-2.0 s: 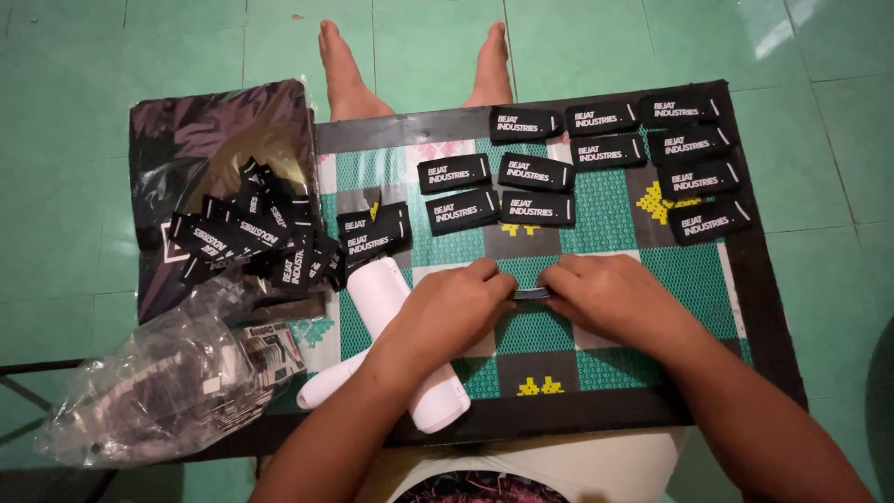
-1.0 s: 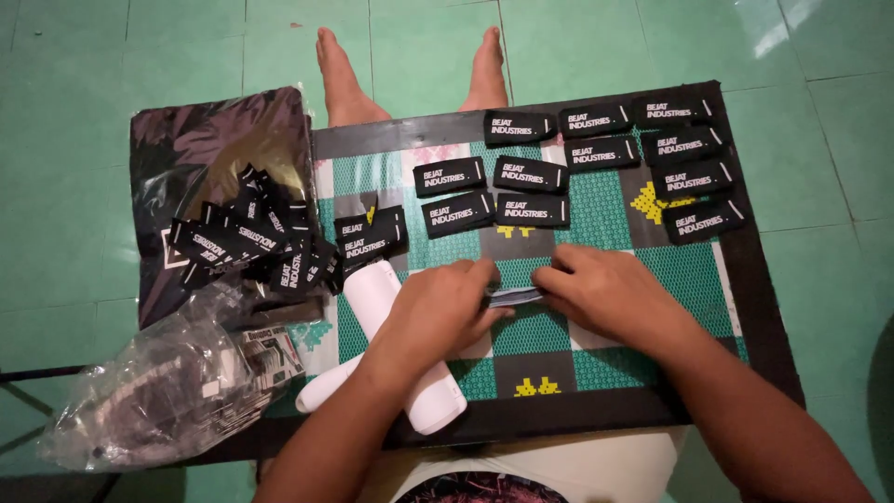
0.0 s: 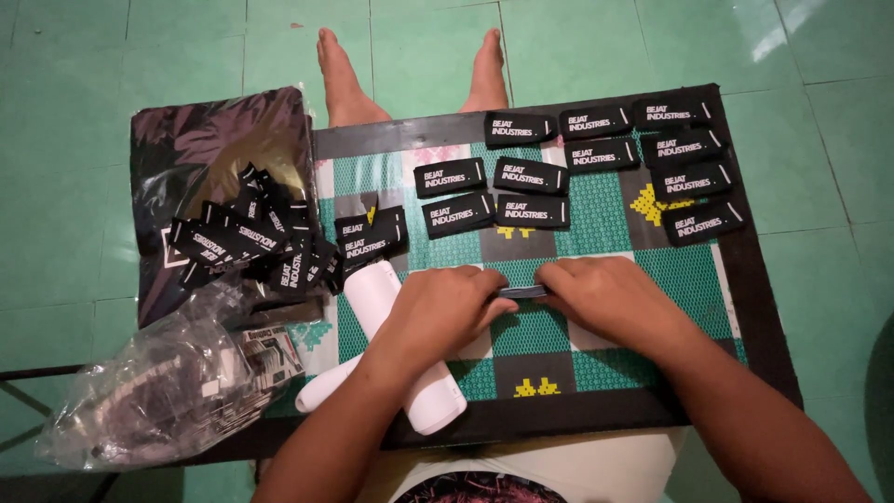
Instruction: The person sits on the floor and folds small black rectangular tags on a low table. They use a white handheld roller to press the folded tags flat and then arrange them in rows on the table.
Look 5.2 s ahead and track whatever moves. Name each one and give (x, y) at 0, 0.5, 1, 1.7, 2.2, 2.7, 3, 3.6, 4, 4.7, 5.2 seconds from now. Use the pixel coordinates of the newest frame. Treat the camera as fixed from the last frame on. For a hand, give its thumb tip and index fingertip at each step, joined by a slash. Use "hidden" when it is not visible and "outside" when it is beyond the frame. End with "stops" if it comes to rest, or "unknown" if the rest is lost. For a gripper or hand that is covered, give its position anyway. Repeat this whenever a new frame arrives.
stack of black printed tags: (521, 292) (524, 291) (518, 288) (514, 290) (503, 331) (512, 324) (516, 322) (516, 328) (514, 325) stops
left hand: (510, 301)/(500, 287) (506, 293)/(498, 288) (502, 296)/(488, 283) (500, 297)/(482, 283) (490, 329)/(495, 309) (493, 350)/(497, 300) (492, 343)/(499, 310) (495, 345)/(489, 324) (492, 348)/(493, 323) (486, 335)/(497, 315) (480, 336)/(489, 317)
right hand: (547, 298)/(541, 282) (545, 297)/(540, 279) (543, 292)/(539, 279) (533, 303)/(530, 283) (522, 339)/(523, 330) (527, 335)/(549, 333) (530, 334)/(551, 332) (542, 350)/(548, 309) (532, 342)/(535, 320) (542, 335)/(542, 318) (541, 333)/(542, 320)

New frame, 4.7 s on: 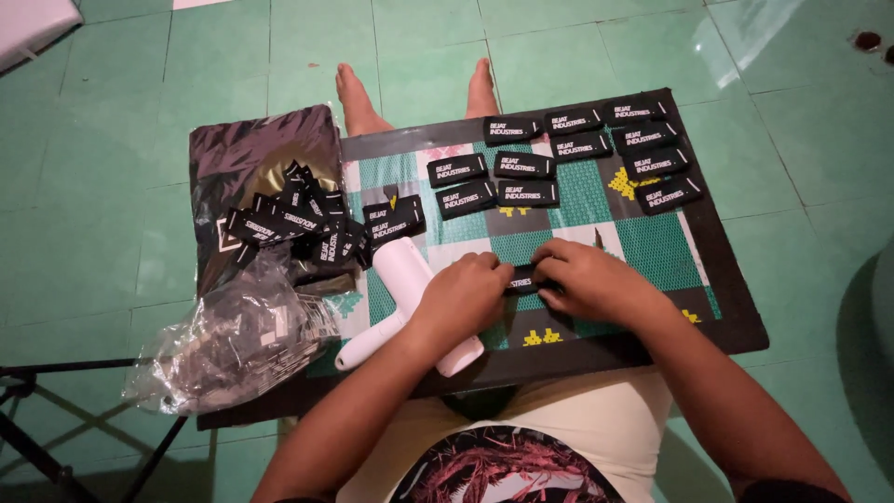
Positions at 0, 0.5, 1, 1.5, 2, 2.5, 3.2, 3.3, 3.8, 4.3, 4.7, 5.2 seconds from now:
white handheld roller: (422, 309) (422, 309) (422, 309) (422, 309) (422, 309) (422, 309) (418, 313) (421, 312) (529, 299) (675, 282) (671, 281) (663, 280)
left hand: (496, 295)/(505, 278) (491, 295)/(498, 279) (494, 300)/(493, 284) (499, 293)/(497, 288) (500, 287)/(497, 285) (498, 293)/(491, 286) (394, 351)/(379, 295) (396, 340)/(384, 291) (482, 289)/(512, 268) (496, 278)/(487, 249) (492, 304)/(489, 264) (490, 303)/(487, 265)
right hand: (544, 293)/(543, 278) (543, 290)/(543, 279) (541, 289)/(540, 278) (536, 288)/(533, 272) (534, 286)/(531, 263) (539, 282)/(537, 264) (539, 274)/(532, 255) (535, 275)/(529, 257) (582, 270)/(555, 229) (725, 311)/(731, 291) (714, 312)/(727, 306) (690, 308)/(737, 284)

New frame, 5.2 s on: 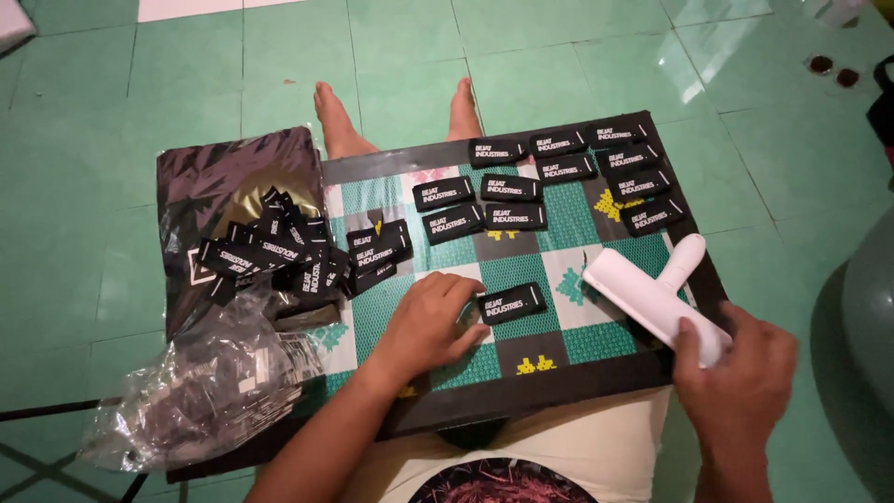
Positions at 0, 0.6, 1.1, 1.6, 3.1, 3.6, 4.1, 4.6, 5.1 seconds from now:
stack of black printed tags: (511, 303) (509, 303) (510, 302) (509, 304) (471, 295) stops
left hand: (485, 332)/(481, 293) (486, 330)/(483, 291) (491, 326)/(486, 294) (491, 326)/(487, 295) (452, 319)/(444, 298) stops
right hand: (686, 332)/(730, 307) (539, 320)/(524, 273) (540, 315)/(524, 279) (541, 315)/(527, 284) (494, 309)/(485, 277) (499, 307)/(489, 280) (497, 308)/(494, 286) (493, 308)/(490, 294) (492, 307)/(489, 292)

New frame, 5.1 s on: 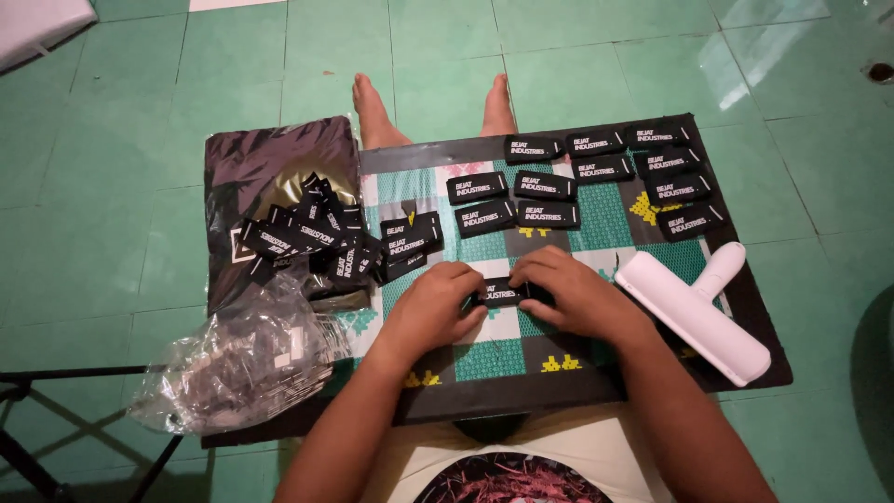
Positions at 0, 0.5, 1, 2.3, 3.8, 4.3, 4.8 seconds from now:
left hand: (483, 311)/(477, 296) (483, 311)/(476, 299) (482, 313)/(475, 299) (474, 326)/(477, 316) (481, 312)/(474, 297) stops

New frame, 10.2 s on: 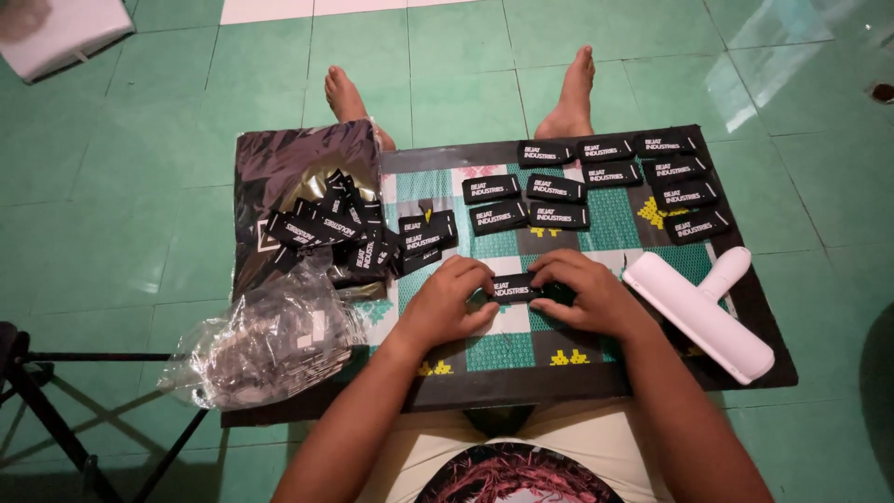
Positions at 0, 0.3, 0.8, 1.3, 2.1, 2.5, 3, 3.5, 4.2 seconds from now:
left hand: (497, 305)/(488, 292) (498, 307)/(489, 293) (500, 304)/(489, 292) (499, 304)/(489, 291) (499, 305)/(490, 291) (500, 304)/(491, 290) (500, 302)/(501, 296) (486, 313)/(495, 302) (489, 315)/(491, 310)
right hand: (533, 302)/(538, 286) (536, 293)/(535, 282) (536, 304)/(536, 283) (534, 301)/(530, 277) (525, 302)/(530, 286) (530, 296)/(528, 288) (529, 296)/(526, 288) (532, 296)/(530, 289) (673, 288)/(641, 256)

